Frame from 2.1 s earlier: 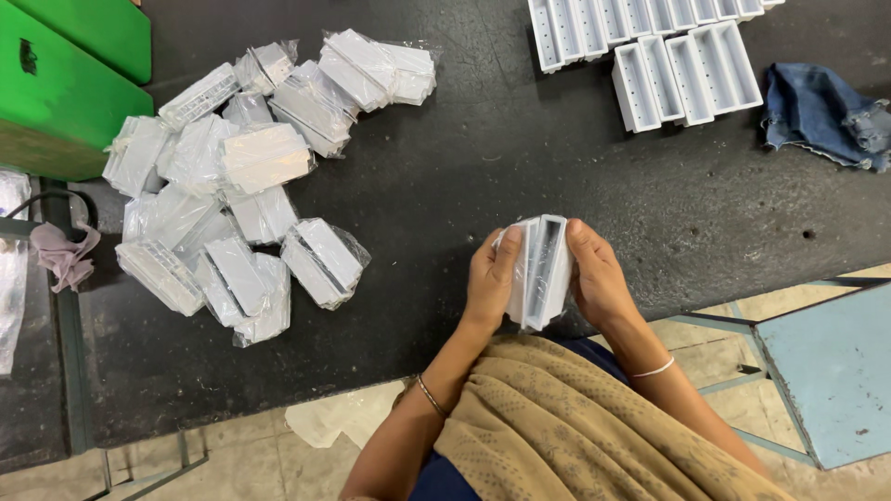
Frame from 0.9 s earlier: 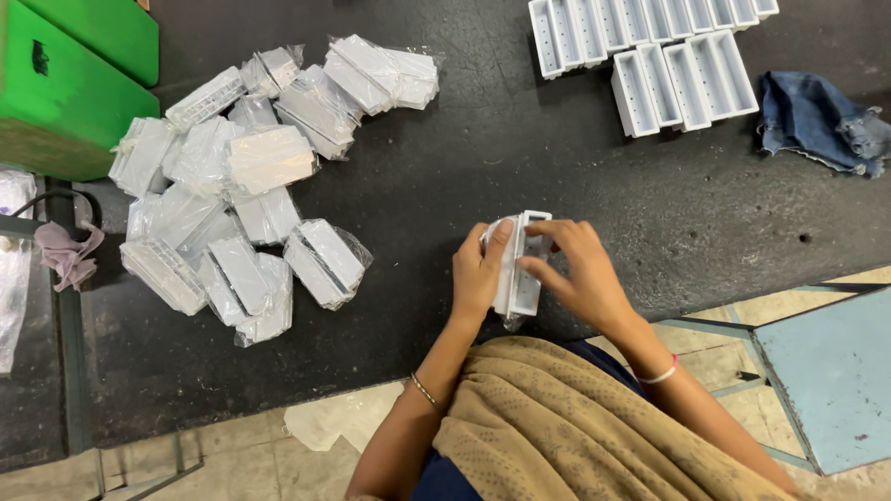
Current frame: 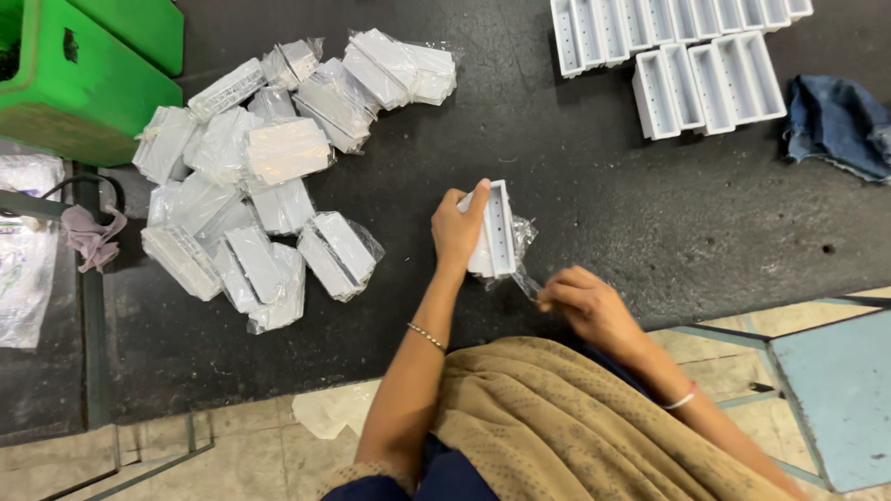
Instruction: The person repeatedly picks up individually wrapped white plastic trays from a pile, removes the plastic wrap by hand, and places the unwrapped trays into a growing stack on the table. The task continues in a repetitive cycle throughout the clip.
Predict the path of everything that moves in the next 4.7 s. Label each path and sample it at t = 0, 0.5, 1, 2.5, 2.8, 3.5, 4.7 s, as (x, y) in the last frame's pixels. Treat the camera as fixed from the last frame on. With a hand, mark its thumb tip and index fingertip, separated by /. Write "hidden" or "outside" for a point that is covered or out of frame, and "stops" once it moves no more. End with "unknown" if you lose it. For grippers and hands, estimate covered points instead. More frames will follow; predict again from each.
white plastic tray: (497, 230) (493, 223) (573, 161) hidden hidden hidden (643, 98)
white plastic tray: (477, 239) (476, 243) (460, 248) (621, 99) hidden hidden (617, 105)
clear plastic wrapper: (515, 248) (480, 267) (487, 235) (410, 322) (342, 434) hidden hidden
white plastic tray: (348, 248) (348, 248) (348, 248) (348, 248) (348, 248) (348, 248) (418, 240)
white plastic tray: (326, 264) (326, 264) (326, 264) (326, 264) (326, 264) (326, 264) (402, 246)
clear plastic wrapper: (341, 256) (341, 256) (341, 256) (341, 256) (341, 256) (341, 256) (410, 241)
left hand: (486, 182)/(472, 202) (461, 186)/(470, 211) (428, 212)/(461, 210) (419, 358)/(417, 332) (348, 426)/(334, 420) (324, 320)/(329, 317) (365, 400)/(368, 412)
right hand: (558, 309)/(545, 305) (552, 259)/(558, 249) (581, 186)/(590, 186) (607, 101)/(621, 70) unknown

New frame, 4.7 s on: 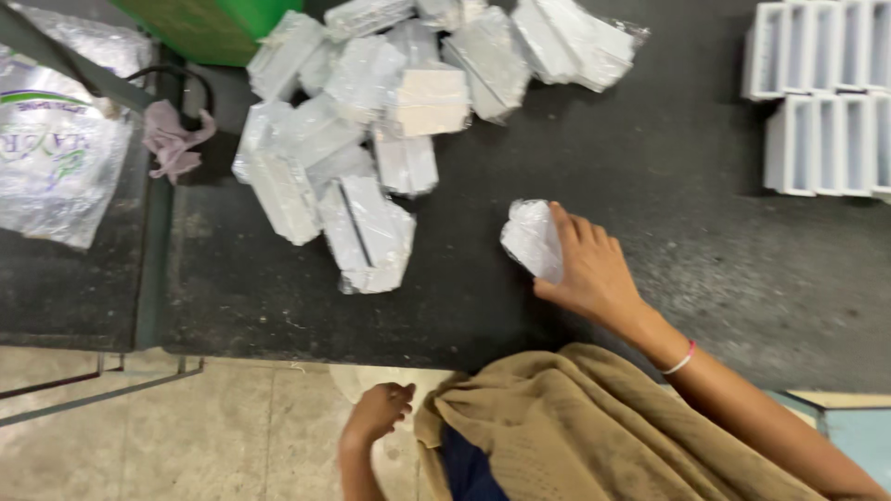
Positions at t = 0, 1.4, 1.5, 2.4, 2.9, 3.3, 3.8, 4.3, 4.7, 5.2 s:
white plastic tray: (543, 239) (673, 319) (674, 318) (644, 317) (665, 322) (681, 340) (695, 339) (703, 328) (698, 335) (691, 334)
white plastic tray: (523, 242) (640, 316) (641, 316) (612, 310) (626, 325) (633, 335) (650, 337) (656, 342) (649, 344) (642, 341)
clear plastic wrapper: (532, 238) (651, 307) (652, 307) (625, 304) (639, 312) (649, 326) (662, 326) (667, 326) (661, 326) (658, 321)
left hand: (413, 382)/(409, 393) (655, 267)/(643, 267) (656, 266)/(645, 268) (610, 246)/(606, 252) (649, 282)/(628, 266) (650, 316)/(645, 292) (663, 303)/(665, 284) (669, 298)/(679, 284) (664, 283)/(648, 290) (667, 276)/(640, 301)
right hand: (540, 282)/(556, 202) (666, 291)/(678, 280) (669, 291)/(678, 282) (658, 290)/(664, 286) (655, 288)/(639, 271) (669, 300)/(646, 291) (673, 298)/(654, 286) (660, 324)/(668, 283) (658, 343)/(651, 296) (657, 345)/(652, 300)

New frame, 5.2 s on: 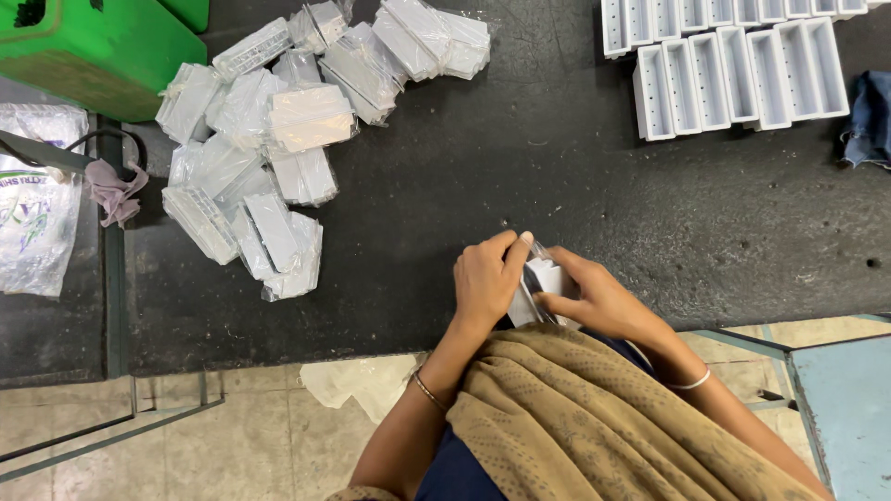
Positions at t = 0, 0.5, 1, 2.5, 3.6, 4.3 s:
white plastic tray: (553, 284) (564, 285) (571, 292) (626, 92) stops
white plastic tray: (523, 299) (525, 299) (538, 296) (528, 285) (619, 215) (587, 115)
clear plastic wrapper: (537, 278) (543, 285) (551, 290) (549, 270) (480, 258) (507, 320)
left hand: (527, 235)/(513, 262) (533, 249)/(533, 264) (545, 250)/(548, 266) (501, 251)/(515, 250) (423, 242)/(431, 242) (496, 333)/(506, 313)
right hand: (539, 300)/(537, 260) (556, 303)/(548, 257) (570, 274)/(573, 251) (558, 252)/(551, 240) (637, 210)/(637, 215) (561, 183)/(571, 137)

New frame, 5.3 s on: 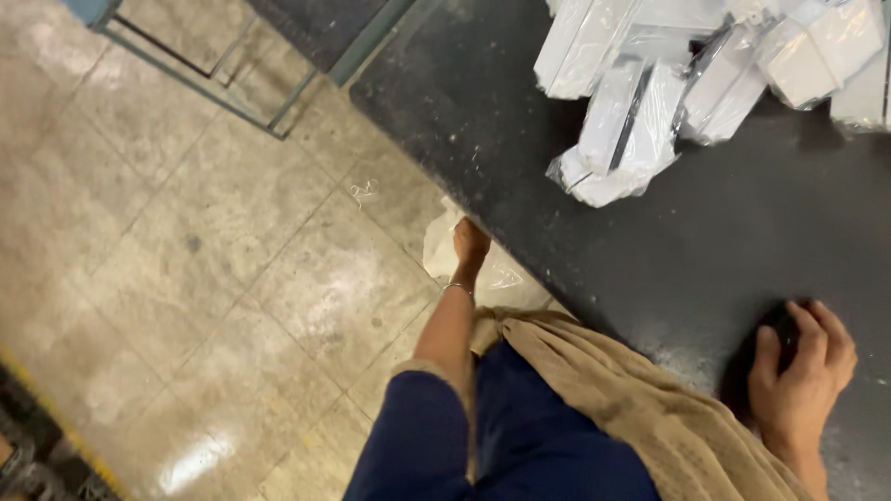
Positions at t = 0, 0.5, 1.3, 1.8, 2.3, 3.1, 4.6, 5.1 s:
plastic-wrapped white tray pack: (631, 116) (631, 116) (620, 107) (691, 152) (756, 238) (850, 420) (887, 441) outside
left hand: (482, 213)/(482, 214) (505, 186)/(502, 188) (509, 229)/(503, 213) (489, 261)/(475, 256) (725, 250)/(766, 214) (836, 426)/(840, 359) outside outside
right hand: (764, 333)/(791, 317) (748, 333)/(780, 308) (565, 168)/(587, 109) (718, 192)/(741, 161) (800, 277)/(830, 248) (849, 465)/(873, 431) outside outside

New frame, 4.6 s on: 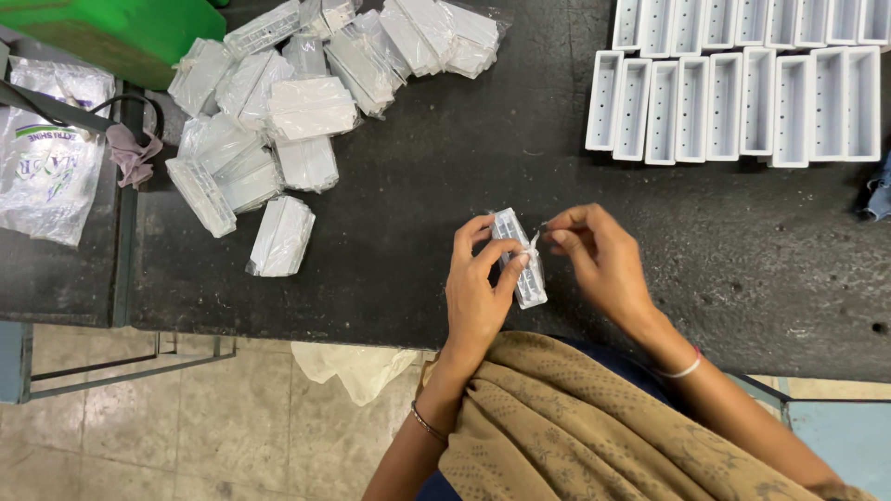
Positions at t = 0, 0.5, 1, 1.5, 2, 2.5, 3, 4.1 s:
left hand: (528, 257)/(519, 249) (525, 259)/(520, 246) (526, 259)/(520, 250) (529, 259)/(523, 249) (527, 260)/(521, 254) (517, 256)/(512, 253) (472, 249)/(477, 246) (518, 264)/(512, 250)
right hand: (557, 233)/(557, 227) (541, 263)/(538, 246) (543, 256)/(547, 240) (549, 260)/(548, 243) (547, 252)/(543, 245) (550, 259)/(542, 249) (556, 253)/(559, 248) (552, 228)/(549, 225)

